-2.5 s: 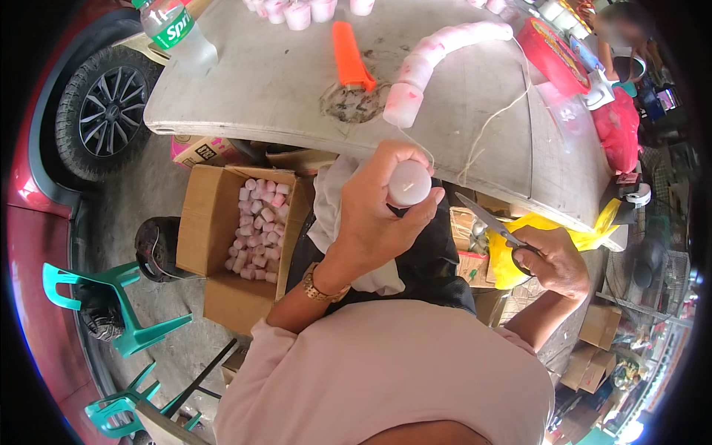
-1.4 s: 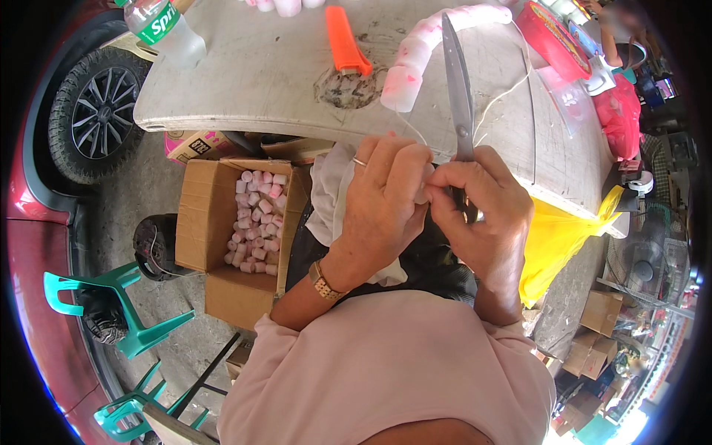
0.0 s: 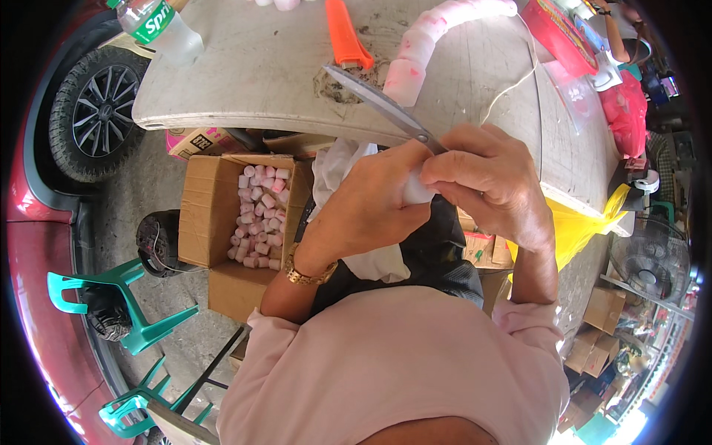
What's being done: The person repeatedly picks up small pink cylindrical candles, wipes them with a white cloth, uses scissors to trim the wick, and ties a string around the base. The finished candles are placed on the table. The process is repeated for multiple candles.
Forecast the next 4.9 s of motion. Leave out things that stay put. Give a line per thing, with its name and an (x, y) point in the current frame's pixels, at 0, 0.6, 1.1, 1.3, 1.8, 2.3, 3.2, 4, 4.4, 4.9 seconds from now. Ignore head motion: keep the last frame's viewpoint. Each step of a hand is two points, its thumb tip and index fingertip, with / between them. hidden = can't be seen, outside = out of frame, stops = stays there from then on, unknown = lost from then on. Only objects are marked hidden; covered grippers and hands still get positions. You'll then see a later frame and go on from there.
black-handled scissors: (421, 136) (471, 117) (628, 227) (550, 167) (496, 162) (562, 147) (398, 251) (362, 245) (358, 241) (487, 146)
small pink candle: (416, 187) (409, 177) (408, 182) (405, 183) (407, 177) (395, 172) (240, 252) (237, 259) (247, 255) (285, 239)
white wick string: hidden (409, 123) (411, 124) (411, 125) (415, 123) (418, 125) (332, 168) (326, 152) (331, 145) (325, 115)
left hand: (432, 202)/(426, 171) (430, 193)/(421, 159) (435, 173)/(421, 166) (429, 167)/(412, 160) (435, 165)/(418, 165) (429, 178)/(417, 150) (264, 250)/(302, 198) (261, 231)/(323, 168) (271, 226)/(335, 171) (292, 237)/(332, 174)
right hand: (436, 188)/(434, 173) (452, 164)/(461, 114) (602, 200)/(566, 176) (535, 156)/(491, 142) (433, 167)/(437, 136) (559, 146)/(542, 118) (405, 305)/(388, 248) (370, 297)/(349, 237) (361, 288)/(343, 230) (469, 195)/(491, 132)

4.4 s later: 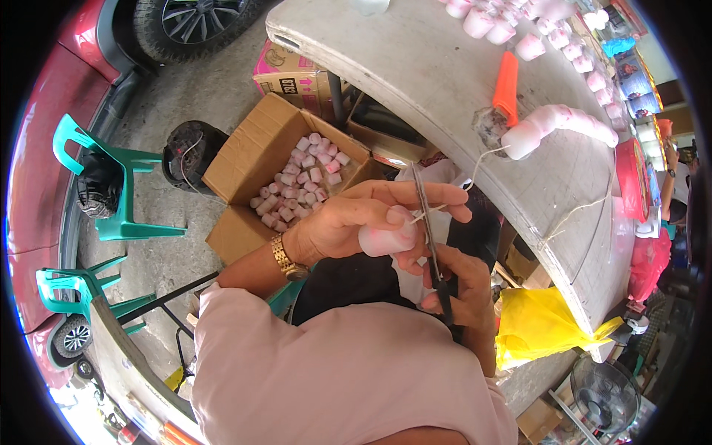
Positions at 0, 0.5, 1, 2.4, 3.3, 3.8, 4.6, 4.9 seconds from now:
black-handled scissors: (434, 265) (559, 243) (610, 251) stops
small pink candle: (387, 235) (415, 239) (463, 271) (482, 31) stops
white wick string: (469, 178) (479, 151) hidden (577, 257) (572, 247) (567, 242) (567, 252) (565, 254)
left hand: (405, 218)/(456, 199) (411, 237)/(448, 198) (462, 277)/(499, 252) (570, 250)/(566, 253) (562, 247)/(564, 242) (556, 238)/(567, 235) (552, 244)/(559, 241) (552, 255)/(559, 248)
right hand: (410, 305)/(421, 248) (523, 271)/(564, 233) (579, 256)/(584, 232) (583, 259)/(585, 260) (561, 252)/(579, 250) (564, 246)/(577, 242) (563, 248)/(579, 255) (558, 251)/(577, 257)

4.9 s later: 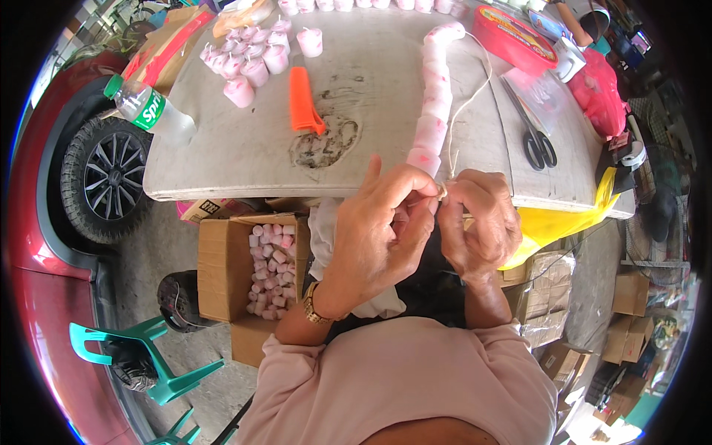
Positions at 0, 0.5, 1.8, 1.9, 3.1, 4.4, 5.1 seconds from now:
small pink candle: (423, 162) (423, 162) (423, 162) (423, 162) (255, 349) (299, 264) (299, 258)
strand of threaded pink candles: (436, 78) (436, 78) (436, 78) (436, 78) (421, 54) (421, 28) (421, 28)
white cloth: (367, 295) (367, 295) (367, 295) (367, 295) (367, 295) (379, 263) (391, 258)
white wick string: (442, 191) (442, 194) (417, 243) (417, 243) (350, 200) (347, 177) (411, 177)
left hand: (431, 203)/(428, 193) (424, 196)/(433, 189) (406, 206)/(402, 152) (409, 203)/(406, 150) (280, 356)/(298, 334) (321, 248)/(332, 246) (370, 265)/(341, 224)
right hand: (443, 191)/(453, 185) (442, 189)/(448, 183) (463, 184)/(457, 164) (461, 181)/(451, 160) (395, 117)/(378, 103) (394, 255)/(379, 254) (372, 263)/(371, 236)

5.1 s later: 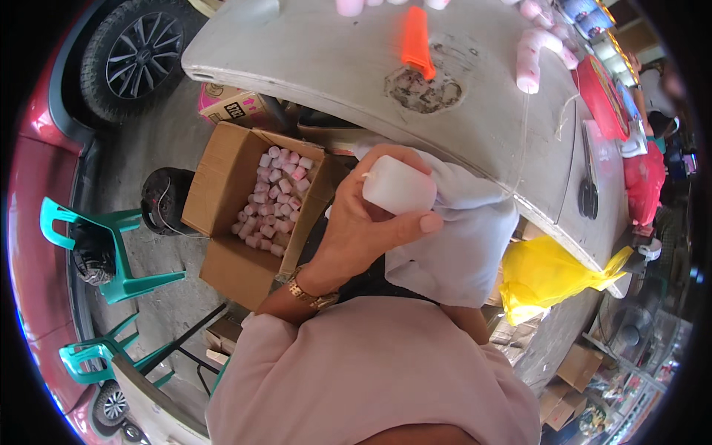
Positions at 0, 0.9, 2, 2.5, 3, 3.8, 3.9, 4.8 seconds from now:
black-handled scissors: (587, 178) (587, 178) (587, 178) (587, 178) (586, 176) (553, 189) (562, 162) (534, 211)
small pink candle: (398, 187) (410, 180) (412, 180) (402, 172) (469, 188) (470, 215) (465, 213) (433, 192)
white cloth: (456, 228) (442, 222) (438, 219) (450, 219) (435, 221) stops
white wick string: (521, 161) (503, 149) (507, 155) (484, 174) (518, 156) (515, 138) (516, 132) (517, 150)
left hand: (441, 227)/(422, 171) (468, 186)/(441, 181) (463, 183)/(438, 189) (440, 186)/(423, 172) (470, 211)/(475, 166) (483, 223)/(475, 203) (479, 221)/(472, 201) (441, 222)/(447, 177)
right hand: (420, 224)/(426, 197) (393, 213)/(423, 177) (416, 201)/(429, 200) (425, 215)/(429, 198) (581, 187)/(592, 176) (535, 188)/(534, 183) (549, 166)/(543, 165) (525, 222)/(521, 184)

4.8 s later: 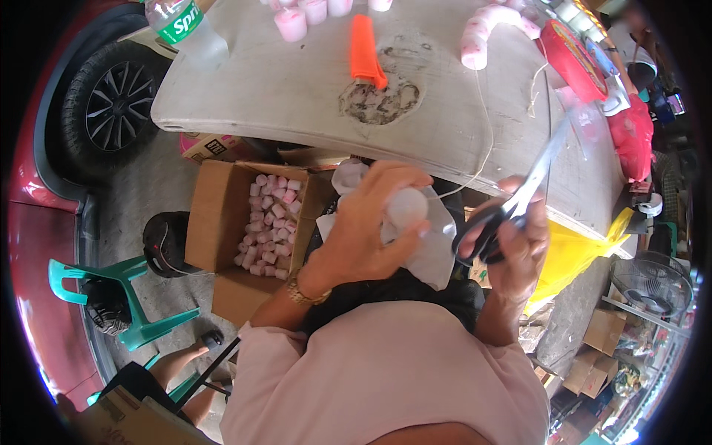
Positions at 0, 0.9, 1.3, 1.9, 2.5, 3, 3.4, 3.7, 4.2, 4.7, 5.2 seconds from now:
black-handled scissors: (515, 206) (445, 251) (409, 266) (396, 249) (577, 161) (573, 147) stops
small pink candle: (406, 209) (364, 277) (325, 241) (335, 244) (356, 233) (380, 228) (327, 30) (335, 23) stops
white wick string: (488, 145) (423, 166) (421, 145) (424, 149) (438, 139) (454, 164) (474, 202) (519, 188) (496, 223) (456, 172) (450, 158)
left hand: (424, 233)/(421, 188) (364, 280)/(386, 274) (307, 217)/(362, 174) (321, 223)/(381, 186) (366, 241)/(398, 200) (379, 236)/(421, 208) (331, 33)/(336, 8) (498, 200)/(515, 169) (472, 236)/(475, 236) (475, 232)/(480, 225) (482, 203)/(486, 191)
right hand: (507, 219)/(499, 179) (438, 294)/(424, 258) (424, 318)/(406, 259) (397, 300)/(387, 248) (575, 188)/(582, 174) (451, 205)/(446, 187) (482, 206)/(494, 201) (497, 203)/(518, 201) (517, 213)/(524, 213) (495, 217)/(503, 215) (487, 205)/(511, 201)

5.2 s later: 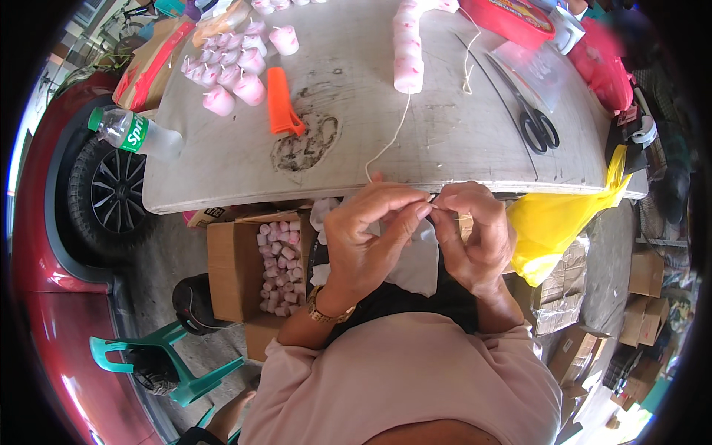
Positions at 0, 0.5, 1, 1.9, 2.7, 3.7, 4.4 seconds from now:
small pink candle: (408, 78) (408, 78) (408, 78) (408, 78) (408, 78) (398, 71) (380, 242)
white wick string: (373, 178) (372, 177) (367, 170) (370, 182) (421, 204) hidden (395, 156)
left hand: (422, 209)/(422, 195) (418, 199)/(419, 190) (420, 198)/(416, 187) (413, 214)/(408, 208) (407, 211)/(406, 209) (410, 85)/(403, 46) (395, 286)/(390, 208)
right hand: (432, 208)/(446, 198) (438, 199)/(458, 200) (435, 187)/(433, 180) (430, 204)/(434, 196) (448, 204)/(449, 187) (460, 190)/(461, 177) (417, 220)/(416, 203)

